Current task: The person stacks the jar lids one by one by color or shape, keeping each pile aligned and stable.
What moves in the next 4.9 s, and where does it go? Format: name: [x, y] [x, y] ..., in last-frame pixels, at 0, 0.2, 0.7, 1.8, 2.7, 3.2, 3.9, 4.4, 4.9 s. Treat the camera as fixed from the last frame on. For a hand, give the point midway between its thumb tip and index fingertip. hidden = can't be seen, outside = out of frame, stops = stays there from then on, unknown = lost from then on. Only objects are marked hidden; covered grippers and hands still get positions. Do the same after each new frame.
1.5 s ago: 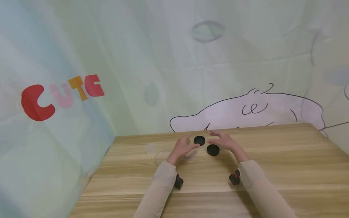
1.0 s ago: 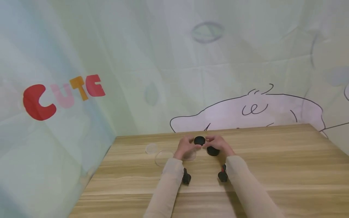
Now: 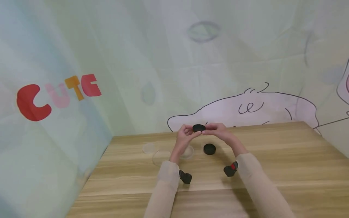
black jar lid: [199, 128] [204, 130] [220, 145] [227, 167] stops
left hand: [190, 130] [195, 132] [214, 144] [220, 166] [220, 169] [215, 157] [200, 146] [202, 148] [203, 148]
right hand: [196, 130] [201, 131] [217, 145] [223, 165] [223, 165] [220, 151] [207, 146] stops

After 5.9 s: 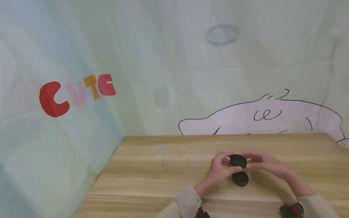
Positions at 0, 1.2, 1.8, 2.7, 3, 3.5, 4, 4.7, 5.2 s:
black jar lid: [238, 161] [241, 177] stops
left hand: [230, 160] [236, 176] [236, 176] [235, 177] [235, 177] [235, 176] [201, 143] [134, 146] [153, 159]
right hand: [235, 159] [238, 175] [238, 176] [237, 176] [237, 176] [237, 173] [238, 144] [174, 144] [172, 154]

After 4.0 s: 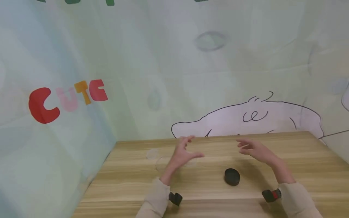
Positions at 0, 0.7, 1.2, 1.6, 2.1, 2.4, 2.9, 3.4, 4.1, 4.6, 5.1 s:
large clear lid: [163, 165] [163, 165] [163, 165] [165, 165] [168, 162] [181, 157] [190, 171] [190, 177] stops
left hand: [193, 145] [127, 151] [146, 163] [151, 163] [155, 162] [167, 157] [176, 168] [177, 176] [174, 152] [174, 155] [178, 158]
right hand: [229, 145] [167, 147] [165, 157] [164, 161] [167, 158] [178, 155] [186, 171] [188, 175] [194, 150] [195, 153] [189, 157]

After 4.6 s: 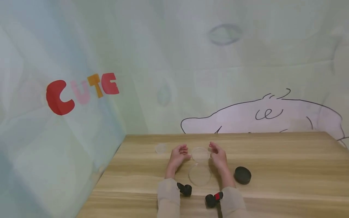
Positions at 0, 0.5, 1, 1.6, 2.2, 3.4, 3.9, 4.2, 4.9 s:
medium clear lid: [200, 154] [199, 155] [198, 151] [201, 156] [201, 172] stops
left hand: [183, 150] [187, 154] [186, 150] [194, 155] [191, 171] [189, 171] [186, 168] [164, 150] [146, 148]
right hand: [204, 149] [198, 153] [195, 148] [201, 152] [198, 169] [197, 170] [198, 167] [175, 153] [163, 150]

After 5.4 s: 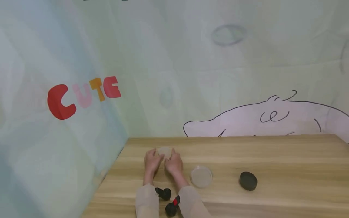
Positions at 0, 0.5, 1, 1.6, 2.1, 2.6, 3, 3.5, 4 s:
small clear lid: [165, 152] [165, 153] [163, 152] [165, 144] [187, 144] [202, 150] [201, 159] [202, 176] [203, 176]
left hand: [154, 151] [156, 152] [154, 150] [157, 142] [179, 143] [194, 148] [195, 159] [196, 175] [196, 177]
right hand: [164, 152] [162, 154] [159, 151] [161, 143] [182, 144] [196, 150] [195, 159] [198, 176] [198, 177]

